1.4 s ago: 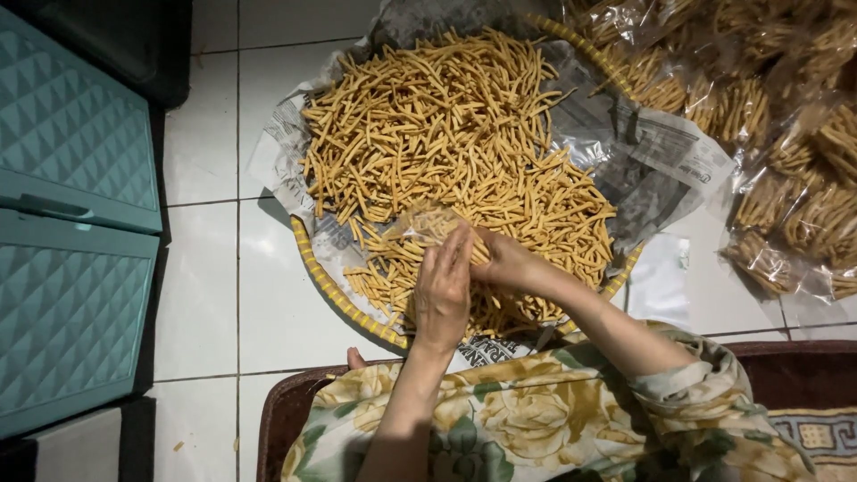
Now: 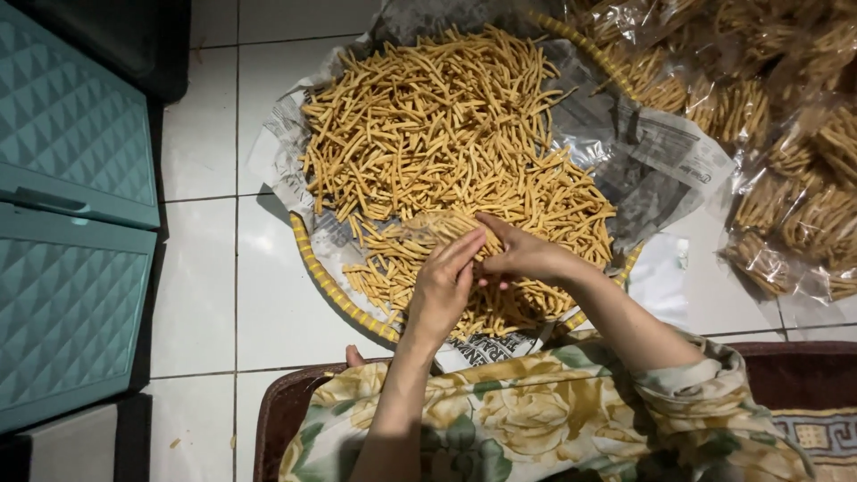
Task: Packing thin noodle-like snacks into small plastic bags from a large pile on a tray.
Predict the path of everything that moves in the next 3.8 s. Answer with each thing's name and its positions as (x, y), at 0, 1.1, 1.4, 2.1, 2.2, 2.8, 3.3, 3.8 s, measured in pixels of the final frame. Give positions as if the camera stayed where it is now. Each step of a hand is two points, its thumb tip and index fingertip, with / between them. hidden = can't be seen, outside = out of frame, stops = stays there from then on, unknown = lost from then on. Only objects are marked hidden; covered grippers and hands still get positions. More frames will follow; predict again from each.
small clear plastic bag of snack sticks: (453, 236) (448, 245) (471, 249) (466, 259) (462, 258) (472, 258) (493, 261) (494, 282)
thin yellow snack stick: hidden hidden hidden hidden hidden (553, 183) (550, 171) (508, 253)
left hand: (470, 264)/(490, 234) (441, 259)/(443, 224) (467, 262)/(425, 215) (487, 294)/(475, 250) (480, 288)/(469, 242) (488, 290)/(477, 247) (498, 297)/(494, 254) (510, 306)/(497, 258)
right hand: (486, 271)/(482, 219) (468, 280)/(461, 239) (464, 269)/(475, 261) (556, 191)/(551, 162) (547, 188)/(547, 166) (553, 196)/(550, 178) (560, 169)/(555, 152) (517, 254)/(497, 262)

